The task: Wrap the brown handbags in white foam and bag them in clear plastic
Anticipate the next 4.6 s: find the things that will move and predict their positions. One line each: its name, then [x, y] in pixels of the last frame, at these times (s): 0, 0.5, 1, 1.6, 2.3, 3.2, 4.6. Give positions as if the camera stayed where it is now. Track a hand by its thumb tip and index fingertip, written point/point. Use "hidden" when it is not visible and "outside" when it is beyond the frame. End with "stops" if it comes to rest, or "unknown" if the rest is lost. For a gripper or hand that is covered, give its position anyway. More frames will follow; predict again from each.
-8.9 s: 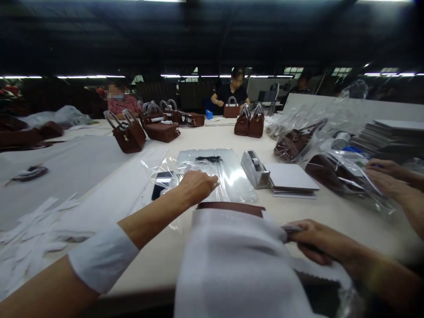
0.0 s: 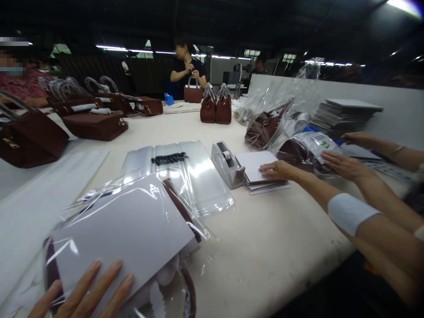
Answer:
brown handbag wrapped in white foam: hidden hidden [122, 234] [126, 240] [122, 245] [121, 255] [174, 312]
clear plastic bag: hidden hidden [123, 217] [129, 220] [126, 224] [132, 240] [195, 256]
white cardboard sheet: hidden hidden [112, 213] [114, 220] [111, 225] [104, 228] [202, 315]
white cardboard sheet: [260, 165] [281, 170] [319, 178] outside [163, 294] [146, 260] hidden

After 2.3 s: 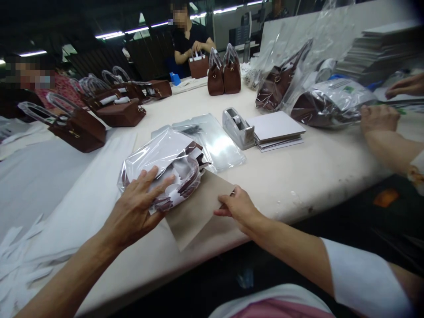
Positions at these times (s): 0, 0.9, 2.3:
brown handbag wrapped in white foam: [166, 172] [160, 180] [202, 204]
clear plastic bag: [164, 168] [162, 178] [207, 198]
white cardboard sheet: [158, 155] [153, 162] [217, 183]
white cardboard sheet: [195, 205] [180, 189] hidden
left hand: [163, 202]/[172, 179] [134, 207]/[146, 197] [140, 110]/[125, 126]
right hand: [217, 195]/[223, 190] [188, 190]/[190, 190] [240, 75]/[253, 85]

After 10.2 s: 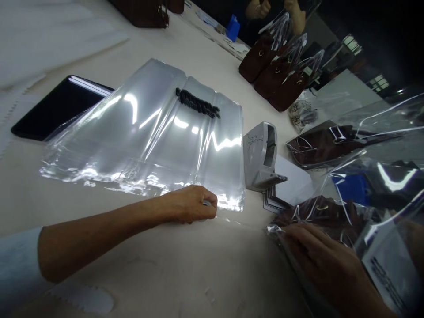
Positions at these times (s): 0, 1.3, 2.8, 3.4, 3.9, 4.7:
clear plastic bag: [354, 230] [332, 234] stops
small roll of clear tape: [207, 205] [147, 263] hidden outside [319, 140] [273, 136]
left hand: [216, 215]/[211, 220] [177, 274]/[170, 281] unknown

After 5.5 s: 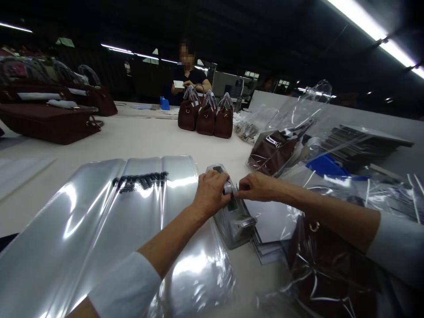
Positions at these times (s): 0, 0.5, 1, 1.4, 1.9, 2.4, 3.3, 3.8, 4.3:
left hand: [228, 194]/[229, 182] [225, 196]/[230, 181] [227, 202]/[232, 184] [226, 202]/[233, 183] [241, 221]/[238, 237] [258, 240]/[261, 249] [258, 237]/[263, 252] [252, 250]/[256, 257] unknown
right hand: [236, 195]/[244, 198] [258, 209]/[259, 212] [262, 231]/[271, 240] [269, 254]/[277, 262] [259, 256]/[263, 263] [264, 238]/[268, 252] [249, 227]/[255, 245] [248, 227]/[257, 247] unknown

